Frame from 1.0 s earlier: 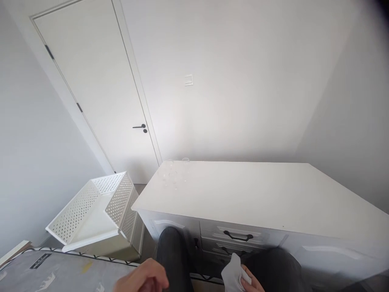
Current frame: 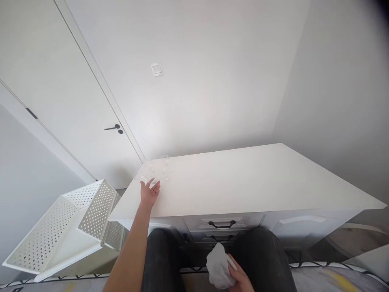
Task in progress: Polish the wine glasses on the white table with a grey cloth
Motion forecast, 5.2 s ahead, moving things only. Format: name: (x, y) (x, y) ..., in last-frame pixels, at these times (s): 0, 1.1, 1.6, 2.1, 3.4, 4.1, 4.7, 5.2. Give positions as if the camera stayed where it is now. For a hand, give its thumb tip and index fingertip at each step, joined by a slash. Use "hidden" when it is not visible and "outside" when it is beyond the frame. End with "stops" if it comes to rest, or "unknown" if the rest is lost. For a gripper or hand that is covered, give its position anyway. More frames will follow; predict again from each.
grey cloth: (219, 265) (207, 155) (207, 156) hidden (207, 158) (214, 154) (224, 152) (204, 152)
small clear wine glass: (154, 178) (195, 156) (199, 155) (199, 156) (201, 157) (208, 155) (210, 155) (206, 155)
left hand: (143, 180)/(155, 178) (198, 153)/(198, 152) (201, 154)/(203, 153) (201, 154)/(202, 154) (205, 157)/(206, 154) (209, 161)/(211, 158) (209, 161)/(211, 159) (208, 161)/(208, 160)
right hand: (231, 259)/(226, 257) (206, 160)/(203, 157) (201, 160)/(206, 149) unknown

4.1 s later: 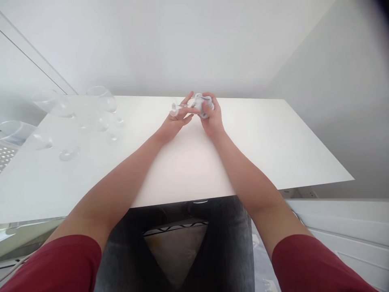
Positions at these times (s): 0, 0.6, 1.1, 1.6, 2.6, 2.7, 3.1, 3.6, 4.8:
grey cloth: (203, 105) (217, 102) (184, 97) (202, 101) (201, 104) (201, 105) (200, 106) (189, 100) (180, 120)
small clear wine glass: (192, 105) (195, 106) (186, 105) (190, 105) (191, 106) (189, 102) (195, 114) (188, 101) (176, 101)
left hand: (194, 117)/(198, 113) (192, 118)/(196, 113) (189, 117)/(189, 115) (191, 114)/(189, 122) (189, 109)/(185, 121) (188, 108)/(185, 120) (194, 118)/(187, 128) (185, 103)/(185, 118) (170, 93)/(178, 91)
right hand: (204, 101)/(203, 97) (229, 96)/(212, 91) (191, 106)/(185, 102) (216, 93)/(196, 93) unknown

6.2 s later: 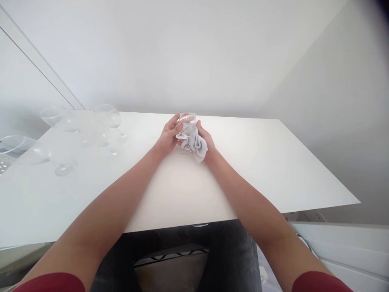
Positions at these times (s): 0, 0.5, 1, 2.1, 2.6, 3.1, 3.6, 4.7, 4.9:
grey cloth: (193, 142) (190, 140) (186, 139) (194, 132) (200, 137) (197, 140) (196, 141) (205, 130) (206, 128)
small clear wine glass: (187, 127) (183, 122) (184, 124) (178, 119) (184, 120) (184, 121) (183, 120) (194, 139) (193, 131)
left hand: (185, 120)/(189, 116) (181, 117)/(182, 113) (184, 121)/(180, 111) (175, 116)/(174, 109) (184, 122)/(178, 111) (182, 121)/(180, 108) (180, 119)/(182, 107) (193, 130)/(200, 134) (189, 125)/(195, 123)
right hand: (196, 115)/(181, 128) (191, 124)/(187, 130) (180, 130)/(184, 130) (198, 120)/(196, 125) (200, 121)/(200, 128) (196, 125)/(199, 131) (192, 127)/(195, 131) unknown

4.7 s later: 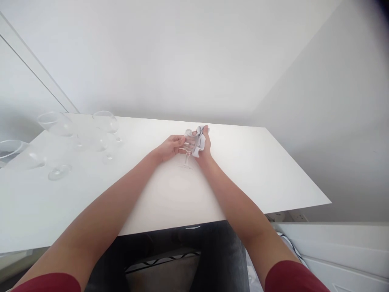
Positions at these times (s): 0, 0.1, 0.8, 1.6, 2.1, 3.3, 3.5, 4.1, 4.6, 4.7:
grey cloth: (199, 137) (200, 136) (179, 141) (178, 142) (175, 151) (197, 147) (195, 150) (117, 162) (167, 141) (178, 139)
small clear wine glass: (189, 145) (188, 138) (179, 128) (174, 127) (175, 128) (230, 128) stops
clear wine glass: (103, 147) (103, 147) (103, 147) (103, 147) (103, 147) (103, 147) (103, 147) (103, 147) (162, 113) (180, 117)
left hand: (188, 138)/(194, 142) (184, 133)/(190, 132) (177, 126)/(181, 122) (171, 123)/(175, 118) (177, 130)/(173, 116) (174, 122)/(168, 141) (171, 120)/(165, 139) (156, 121)/(157, 134) (159, 120)/(169, 127) (159, 119)/(175, 124)

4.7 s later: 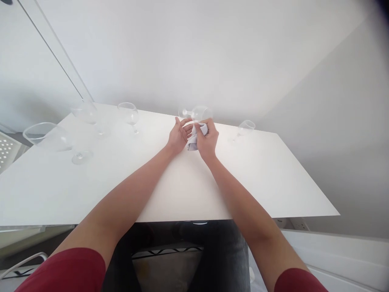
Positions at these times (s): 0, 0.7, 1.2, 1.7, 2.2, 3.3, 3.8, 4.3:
grey cloth: (196, 136) (192, 134) (190, 125) (187, 128) (189, 130) (192, 132) (207, 129) (212, 127)
clear wine glass: (199, 114) (180, 122) (179, 119) (183, 117) (186, 118) (187, 120) (197, 123) (205, 127)
left hand: (178, 115)/(192, 121) (175, 114)/(182, 117) (174, 113)/(180, 113) (178, 114)/(185, 112) (181, 115)/(188, 113) (182, 115)/(192, 115) (198, 123)/(197, 116) (207, 135)/(206, 138)
right hand: (198, 123)/(198, 128) (196, 128)/(202, 124) (192, 128)/(191, 120) (183, 139)/(182, 121) (189, 136)/(187, 120) (193, 137)/(190, 122) (211, 121)/(205, 124) (222, 121)/(211, 122)

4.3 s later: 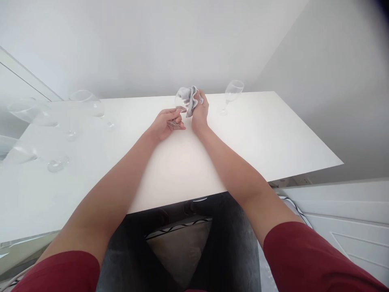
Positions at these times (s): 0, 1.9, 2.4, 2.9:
left hand: (184, 110)/(186, 114) (188, 115)/(184, 126) (183, 114)/(183, 124) (182, 110)/(181, 121)
right hand: (199, 89)/(190, 93) (198, 90)/(189, 94) (193, 89)/(183, 100) (193, 91)/(182, 101)

